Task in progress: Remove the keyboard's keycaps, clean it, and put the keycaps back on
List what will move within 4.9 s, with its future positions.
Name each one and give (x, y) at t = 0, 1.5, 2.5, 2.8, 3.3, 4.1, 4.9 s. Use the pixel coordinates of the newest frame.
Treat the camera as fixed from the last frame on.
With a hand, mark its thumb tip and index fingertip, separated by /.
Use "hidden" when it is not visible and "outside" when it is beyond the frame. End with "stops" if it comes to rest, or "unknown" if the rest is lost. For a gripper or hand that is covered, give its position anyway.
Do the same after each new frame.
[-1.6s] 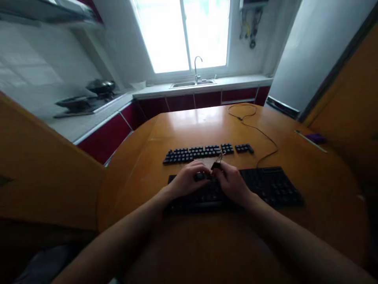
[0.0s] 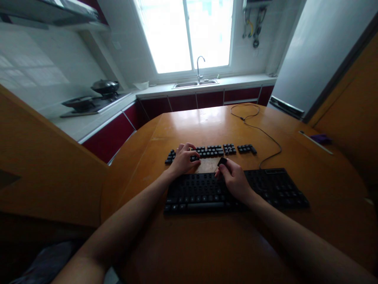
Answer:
black wire keycap puller: (223, 162) (225, 160) (215, 177) (220, 165) (222, 161) (225, 160) (225, 158)
small black keycap: hidden hidden hidden (219, 176) (219, 171) (199, 160) (197, 160)
left hand: (200, 162)/(199, 158) (198, 161)/(198, 156) (213, 187)/(218, 185) (218, 181)/(216, 177) (216, 175)/(220, 171) (203, 162)/(202, 158) (202, 160)/(201, 154)
right hand: (220, 165)/(218, 173) (221, 162)/(220, 170) (220, 182)/(217, 186) (221, 170)/(220, 174) (220, 165)/(218, 168) (222, 164)/(221, 170) (223, 161)/(223, 167)

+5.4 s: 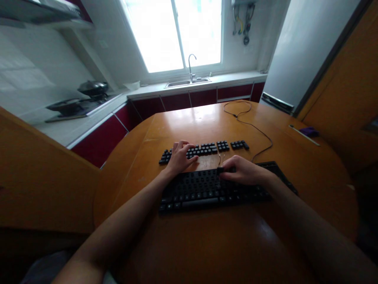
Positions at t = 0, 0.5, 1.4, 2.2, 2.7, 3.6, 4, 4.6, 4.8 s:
black wire keycap puller: (220, 170) (213, 173) (217, 156) (220, 154) (219, 154) (222, 176) (222, 167) (222, 157) (222, 156)
small black keycap: hidden hidden (213, 168) (195, 156) (194, 156) (199, 158) (199, 158) hidden hidden
small black keycap: hidden hidden hidden hidden hidden hidden (223, 180) (220, 169) (220, 169)
left hand: (196, 157)/(195, 148) (212, 180)/(217, 181) (212, 172)/(215, 166) (201, 159)/(201, 157) (200, 159)/(198, 155) (216, 175)/(220, 177) unknown
right hand: (221, 177)/(228, 183) (219, 179)/(217, 185) (215, 161)/(215, 165) (218, 159)/(218, 164) (218, 159)/(218, 164) (229, 183)/(232, 189) (225, 174)/(224, 178) (221, 163)/(220, 165) (221, 162)/(221, 165)

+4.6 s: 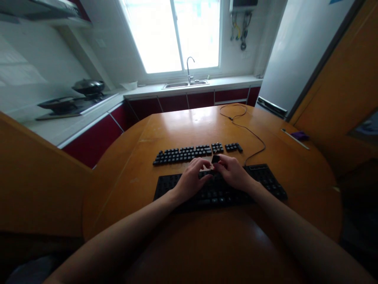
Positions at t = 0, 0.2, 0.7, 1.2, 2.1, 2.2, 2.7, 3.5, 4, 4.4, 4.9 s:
black wire keycap puller: (215, 159) (215, 159) (220, 154) (223, 151) (226, 161) (226, 167) (216, 173) (221, 152) (224, 149) (225, 149) (228, 146)
small black keycap: (212, 171) (212, 171) (195, 157) (194, 157) (195, 158) (195, 158) (196, 159) hidden hidden hidden hidden
small black keycap: hidden hidden hidden hidden hidden hidden hidden (217, 164) (213, 158) (198, 158) (198, 158)
left hand: (210, 175)/(212, 168) (209, 175)/(215, 170) (200, 159)/(201, 156) (199, 161)/(199, 157) (201, 159)/(200, 153) (206, 162)/(206, 158) (215, 173)/(217, 176) (216, 165)/(215, 159) (213, 161)/(213, 157) (203, 160)/(202, 158) (201, 159)/(197, 155)
right hand: (214, 165)/(213, 167) (214, 164)/(214, 167) (219, 159)/(218, 164) (220, 157)/(220, 162) (225, 169)/(227, 173) (226, 176)/(230, 180) (222, 179)/(219, 184) (219, 158)/(217, 160) (223, 155)/(223, 160) (222, 155)/(222, 159) (225, 151)/(224, 156)

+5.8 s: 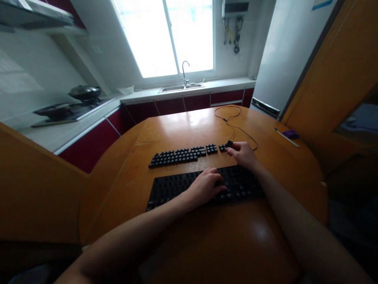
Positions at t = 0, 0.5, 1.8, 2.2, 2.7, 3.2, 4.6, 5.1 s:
black wire keycap puller: (229, 144) (230, 146) (229, 146) (229, 146) (229, 146) (229, 146) (261, 135) (256, 165)
wide black keycap: hidden hidden (212, 161) (204, 158) stops
left hand: (227, 189)/(224, 186) (227, 186)/(223, 187) (216, 162)/(217, 162) (207, 158)/(207, 158) (205, 157)/(204, 156) (205, 158)/(204, 155) (243, 182)/(244, 181) (237, 171)/(241, 173)
right hand: (227, 149)/(227, 153) (226, 151)/(228, 156) (226, 151)/(228, 155) (225, 151)/(227, 155) (225, 151)/(227, 155) (225, 150)/(226, 155) (254, 138)/(252, 142) (253, 170)/(253, 174)

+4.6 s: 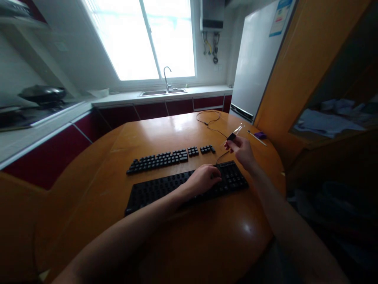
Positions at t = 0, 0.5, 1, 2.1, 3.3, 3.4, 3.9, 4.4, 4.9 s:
black wire keycap puller: (232, 137) (230, 164) (229, 164) (228, 140) (231, 139) (231, 139) (232, 162) (226, 160) (225, 146)
small black keycap: hidden hidden (229, 174) (211, 152) (203, 155) (203, 155) (204, 154) hidden hidden
small black keycap: hidden hidden hidden hidden hidden hidden hidden (230, 172) (222, 153)
left hand: (220, 180)/(221, 180) (215, 171)/(219, 172) (226, 179)/(225, 176) (215, 155)/(215, 151) (206, 156)/(202, 156) (206, 156)/(202, 156) (210, 152)/(207, 154) (211, 152)/(209, 154) (220, 157)/(220, 153)
right hand: (226, 140)/(226, 144) (228, 169)/(228, 172) (230, 170)/(230, 173) (225, 144)/(225, 149) (228, 142)/(228, 146) (228, 143)/(228, 146) (233, 169)/(236, 172) (228, 167)/(231, 171) (223, 150)/(221, 152)

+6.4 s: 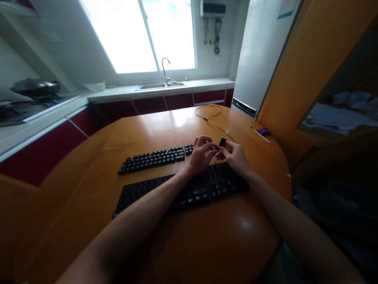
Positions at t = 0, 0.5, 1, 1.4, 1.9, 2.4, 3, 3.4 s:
black wire keycap puller: (223, 143) (228, 139) (228, 139) (228, 139) (236, 157) (236, 165) (229, 147) (223, 144)
small black keycap: (213, 148) (205, 152) (204, 152) hidden hidden hidden hidden hidden
small black keycap: hidden hidden hidden hidden hidden (237, 175) (227, 159) (220, 154)
left hand: (217, 151)/(217, 148) (209, 155)/(208, 154) (207, 154)/(203, 146) (206, 153)/(200, 145) (208, 152)/(202, 142) (206, 148)/(202, 142) (210, 148)/(211, 146) (220, 156)/(218, 154)
right hand: (219, 146)/(220, 149) (224, 142)/(225, 146) (223, 142)/(225, 146) (223, 143)/(224, 148) (236, 164)/(236, 167) (236, 171)/(237, 173) (228, 154)/(228, 157) (221, 149)/(220, 151)

